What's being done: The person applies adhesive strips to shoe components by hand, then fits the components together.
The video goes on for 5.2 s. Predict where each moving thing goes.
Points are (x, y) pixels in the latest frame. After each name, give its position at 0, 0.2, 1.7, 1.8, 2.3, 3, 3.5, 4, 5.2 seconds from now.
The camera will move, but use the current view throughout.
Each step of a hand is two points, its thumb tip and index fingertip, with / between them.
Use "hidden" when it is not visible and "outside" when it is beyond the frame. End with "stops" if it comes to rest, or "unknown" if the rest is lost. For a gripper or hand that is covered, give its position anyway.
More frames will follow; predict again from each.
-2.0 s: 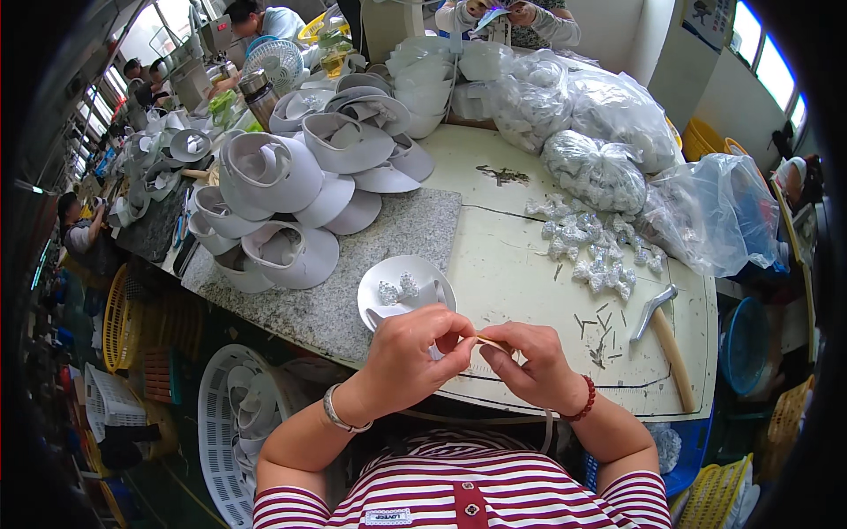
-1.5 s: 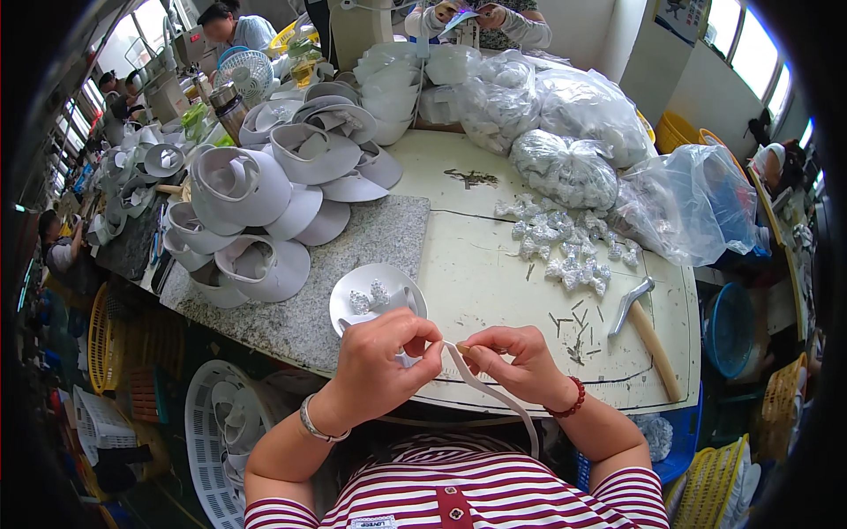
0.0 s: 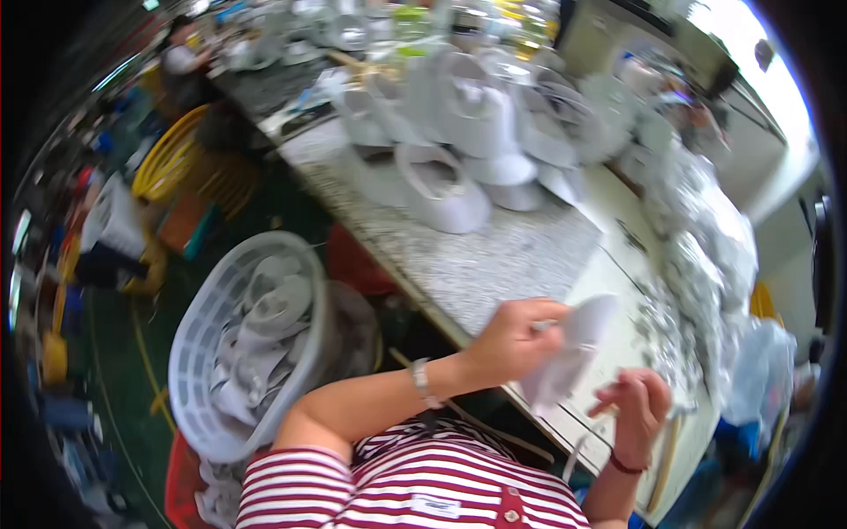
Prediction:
white shoe upper with sparkly bow: (569, 354) (538, 363) (525, 387) (522, 393) (515, 395) (438, 364) (232, 297) hidden hidden
white shoe upper: (443, 189) (443, 189) (443, 189) (443, 189) (443, 189) (443, 189) (443, 189) (443, 193) (524, 299)
long adhesive strip with tan backing: (586, 436) (585, 418) (543, 390) (538, 395) (544, 408) (548, 389) (551, 377) (565, 367) (575, 355)
left hand: (577, 338)/(583, 327) (514, 352)/(531, 337) (529, 382)/(534, 363) (528, 393)/(535, 374) (522, 398)/(526, 383) (443, 346)/(445, 328) (227, 305)/(231, 309) (426, 216)/(436, 201) (572, 356)/(576, 343)
right hand: (627, 379)/(617, 368) (577, 373)/(566, 381) (551, 391)/(553, 395) (548, 396)/(551, 399) (529, 406)/(537, 407) (561, 373)/(569, 381) (546, 373)/(554, 380) (562, 366)/(559, 374) (570, 358)/(567, 361)

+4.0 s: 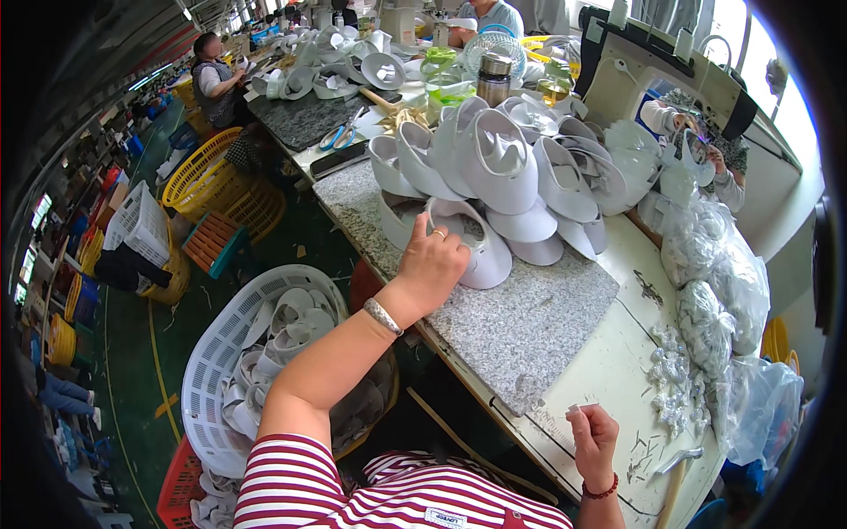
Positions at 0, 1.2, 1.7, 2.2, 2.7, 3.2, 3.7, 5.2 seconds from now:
white shoe upper: (471, 245) (541, 350) (541, 350) (541, 350) (541, 350) (541, 350) (532, 366) (531, 448)
long adhesive strip with tan backing: (574, 414) (585, 403) (590, 413) (589, 412) (593, 412) (586, 406) (592, 393) (541, 450)
left hand: (454, 266)/(464, 251) (582, 404)/(586, 392) (582, 403)/(593, 391) (580, 396)/(589, 385) (578, 392)/(584, 382) (577, 405)/(593, 391) (542, 356)/(534, 323) (528, 437)/(542, 426)
right hand: (572, 412)/(569, 420) (580, 406)/(577, 408) (598, 402)/(588, 412) (601, 404)/(593, 419) (612, 399)/(614, 400) (579, 412)/(574, 411) (591, 402)/(583, 400) (552, 457)/(541, 469)

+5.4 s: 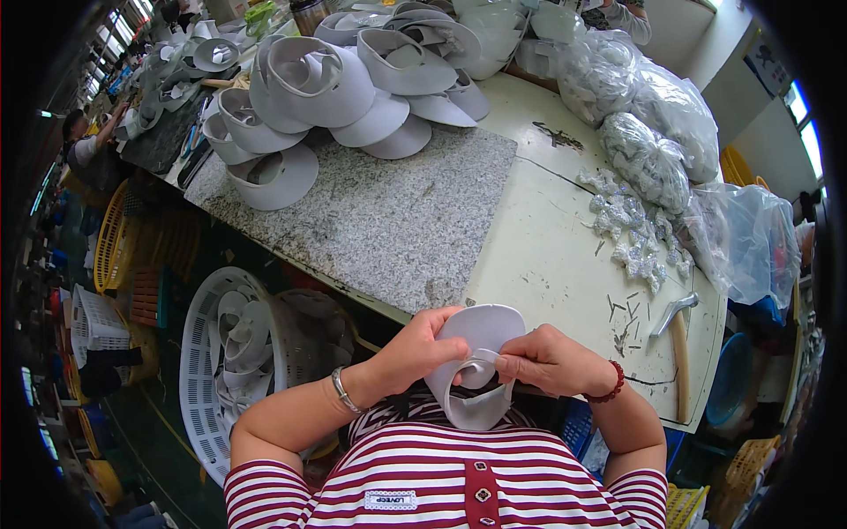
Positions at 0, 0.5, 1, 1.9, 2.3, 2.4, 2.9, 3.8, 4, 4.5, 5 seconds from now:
white shoe upper: (478, 362) (478, 361) (477, 361) (410, 356) (201, 315) (226, 328) (193, 347) hidden hidden hidden hidden
white shoe upper: (319, 82) (319, 82) (319, 82) (319, 82) (319, 82) (319, 82) (319, 82) (481, 286) (480, 272) stops
long adhesive strip with tan backing: (488, 356) (490, 355) (491, 356) hidden hidden hidden (510, 322) (532, 308) (532, 314) (537, 330) (533, 329)
left hand: (471, 346)/(484, 331) (478, 335)/(486, 331) (486, 344)/(488, 332) (412, 350)/(400, 341) (184, 335)/(191, 332) (194, 369)/(193, 370) (302, 176)/(302, 133) (494, 295)/(507, 271) (521, 317)/(529, 301) (515, 320)/(517, 313) (507, 321)/(505, 318)
right hand: (497, 365)/(499, 380) (501, 362)/(504, 379) (500, 358)/(505, 380) (508, 326)/(526, 343) (511, 318)/(527, 334) (509, 323)/(525, 337) (509, 328)/(516, 335) (530, 318)/(514, 324) (528, 324)/(517, 325) (516, 330)/(511, 323) (511, 327)/(507, 293)

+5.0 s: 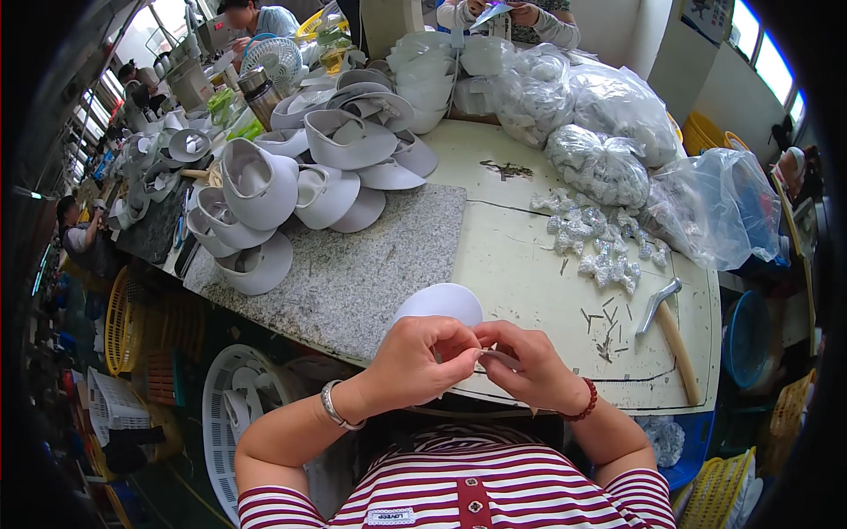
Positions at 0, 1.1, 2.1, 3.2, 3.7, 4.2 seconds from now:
white shoe upper: (439, 317) (437, 341) (445, 396) stops
long adhesive strip with tan backing: (502, 360) (489, 368) (486, 400) (466, 397) hidden hidden
left hand: (474, 358)/(473, 355) (428, 323)/(418, 279) (433, 382)/(446, 379) (453, 396)/(457, 375) (458, 393)/(461, 376) (455, 391)/(454, 380)
right hand: (483, 361)/(471, 332) (484, 346)/(482, 349) (468, 389)/(473, 408) (469, 394)/(472, 403) (471, 392)/(472, 391) (462, 386)/(473, 390)

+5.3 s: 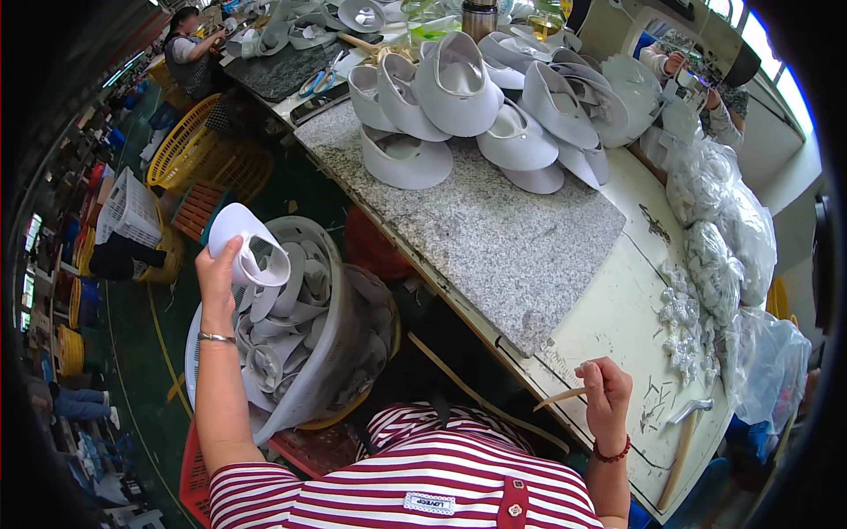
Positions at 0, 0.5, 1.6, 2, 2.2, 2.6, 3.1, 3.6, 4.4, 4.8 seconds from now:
white shoe upper: (249, 246) (280, 277) hidden hidden hidden hidden hidden hidden hidden hidden
white shoe upper: (406, 157) (406, 157) (480, 224) (571, 302) (554, 326) (577, 361) (590, 361) (590, 361) (590, 361) (566, 382)
long adhesive strip with tan backing: (566, 394) (563, 398) (567, 401) (570, 403) (578, 406) (573, 402) (580, 401) (590, 381) (590, 360) (575, 364)
left hand: (237, 238)/(236, 233) (299, 297)/(279, 263) (489, 251)/(498, 218) (554, 284)/(588, 270) (547, 295)/(569, 274) (553, 365)/(568, 334) (583, 377)/(592, 370) (581, 366)/(585, 360) (574, 354)/(587, 329) (557, 356)/(564, 324)
right hand: (588, 365)/(580, 374) (584, 370)/(578, 379) (588, 374)/(578, 381) (592, 374)/(577, 381) (600, 373)/(582, 378) (593, 370)/(573, 377) (593, 378)/(577, 380) (600, 387)/(591, 384) (589, 373)/(586, 375) (579, 374)/(571, 381)

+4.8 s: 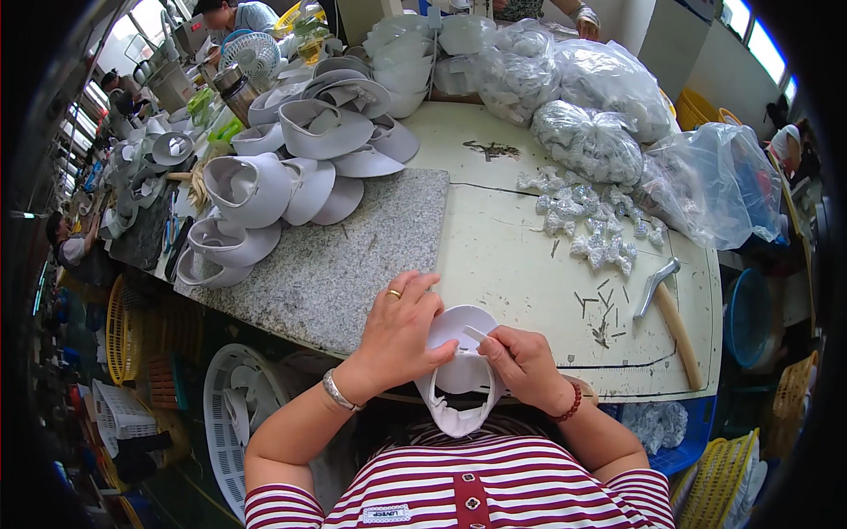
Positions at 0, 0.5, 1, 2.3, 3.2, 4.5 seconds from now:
white shoe upper: (461, 365) (460, 380) (457, 382) (220, 381) hidden hidden
white shoe upper: (249, 189) (249, 189) (249, 189) (249, 189) (248, 186) (408, 305)
long adhesive strip with tan backing: (476, 335) (478, 369) (471, 371) hidden (500, 328) (505, 337)
left hand: (450, 340)/(436, 310) (447, 355)/(461, 334) (453, 366)/(464, 340) (207, 381)/(188, 376) (265, 214)/(263, 176) (492, 344)/(489, 338)
right hand: (484, 343)/(486, 350) (491, 370)/(493, 383) (485, 373)/(492, 384) (482, 338)/(502, 350) (501, 335)/(509, 341) (510, 338)/(507, 336)

